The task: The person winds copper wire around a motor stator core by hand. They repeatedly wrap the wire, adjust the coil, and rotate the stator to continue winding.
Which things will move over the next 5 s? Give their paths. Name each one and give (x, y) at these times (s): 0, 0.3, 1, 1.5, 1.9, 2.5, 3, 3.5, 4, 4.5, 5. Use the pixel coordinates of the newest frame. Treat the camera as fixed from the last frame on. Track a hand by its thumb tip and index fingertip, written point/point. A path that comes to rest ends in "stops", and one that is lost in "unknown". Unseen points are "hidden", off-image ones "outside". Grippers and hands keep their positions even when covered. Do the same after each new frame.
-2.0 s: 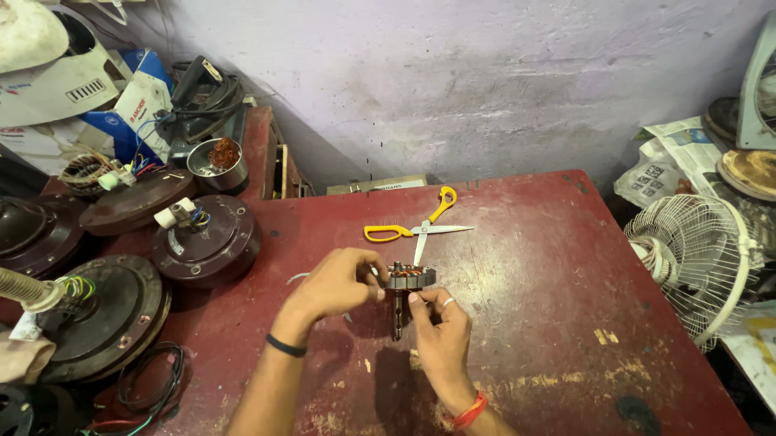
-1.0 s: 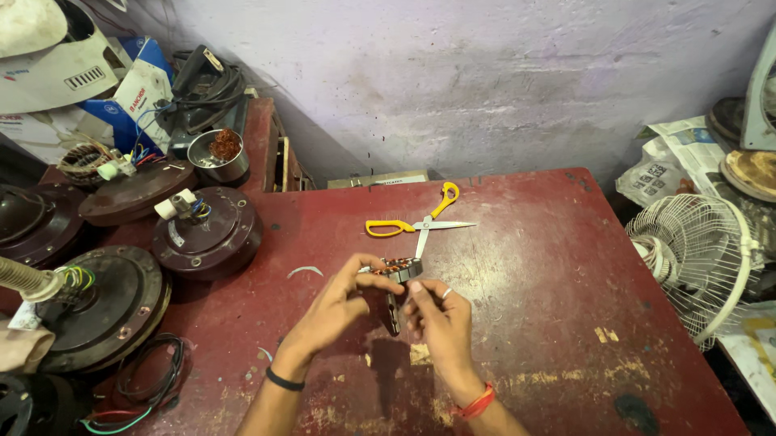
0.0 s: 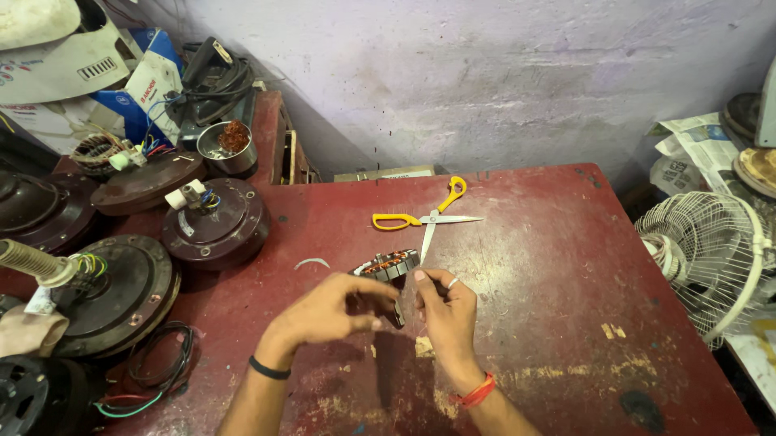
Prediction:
motor stator with copper coils and shaft: (388, 269) (388, 269) (381, 268) (401, 270) (406, 269) (419, 272) (406, 270) (408, 270) (416, 271) stops
left hand: (373, 324)/(393, 300) (357, 277)/(356, 272) (390, 314)/(396, 308) (400, 345)/(414, 334) (384, 270)/(392, 244) (386, 309)/(415, 288) (390, 306)/(401, 269) (408, 282)/(409, 262) (401, 287)/(415, 258) (398, 269)/(419, 260) (390, 278)/(409, 260)
right hand: (419, 276)/(414, 277) (417, 274)/(412, 277) (390, 281)/(381, 267) (426, 277)/(427, 270) (403, 295)/(421, 285) (407, 303)/(394, 307) (420, 259)/(421, 254) (424, 268)/(425, 260) (425, 281)/(429, 282) (413, 295)/(415, 290) (416, 288)/(417, 286)

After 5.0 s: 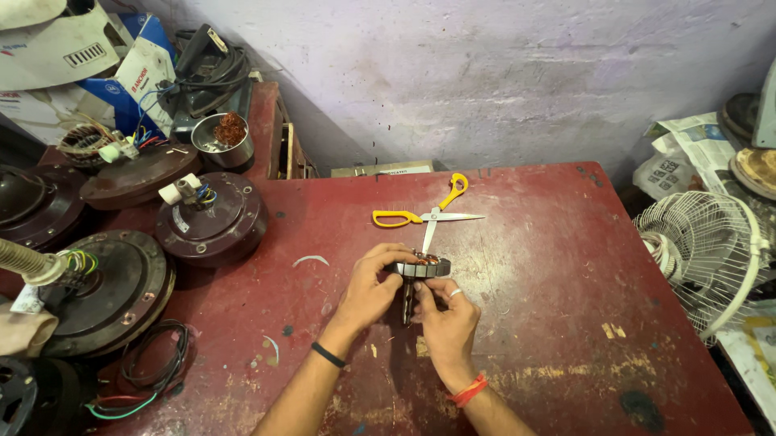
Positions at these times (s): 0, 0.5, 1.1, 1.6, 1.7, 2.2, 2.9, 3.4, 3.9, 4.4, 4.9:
left hand: (393, 276)/(414, 258) (400, 280)/(409, 253) (409, 295)/(413, 257) (393, 293)/(414, 266) (393, 294)/(415, 267) (400, 276)/(418, 259) (398, 302)/(421, 290) (392, 294)/(417, 270) (400, 272)/(418, 260) (406, 266)/(417, 263) (394, 293)/(405, 289)
right hand: (420, 286)/(420, 284) (415, 285)/(417, 285) (399, 349)/(395, 344) (426, 259)/(428, 260) (427, 259)/(427, 260) (428, 282)/(433, 269) (394, 345)/(394, 344) (432, 262)/(432, 262) (432, 280)/(436, 273) (414, 312)/(419, 311) (418, 295)/(414, 303)

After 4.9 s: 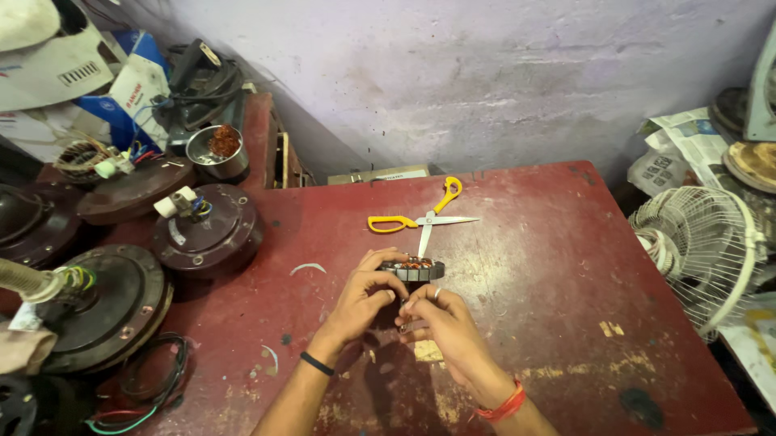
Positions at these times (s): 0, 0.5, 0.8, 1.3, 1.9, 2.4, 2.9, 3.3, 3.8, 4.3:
left hand: (388, 299)/(400, 295) (388, 298)/(401, 265) (400, 295)/(409, 279) (392, 303)/(391, 299) (390, 270)/(387, 267) (393, 286)/(396, 268) (395, 283)/(397, 263) (383, 294)/(401, 261) (380, 264)/(397, 261) (385, 275)/(395, 255)
right hand: (413, 300)/(409, 308) (411, 264)/(409, 267) (409, 296)/(408, 301) (391, 343)/(398, 357) (416, 276)/(418, 276) (418, 272)/(421, 275) (416, 283)/(418, 280) (416, 289)/(418, 282) (413, 291)/(415, 290) (406, 305)/(408, 308)

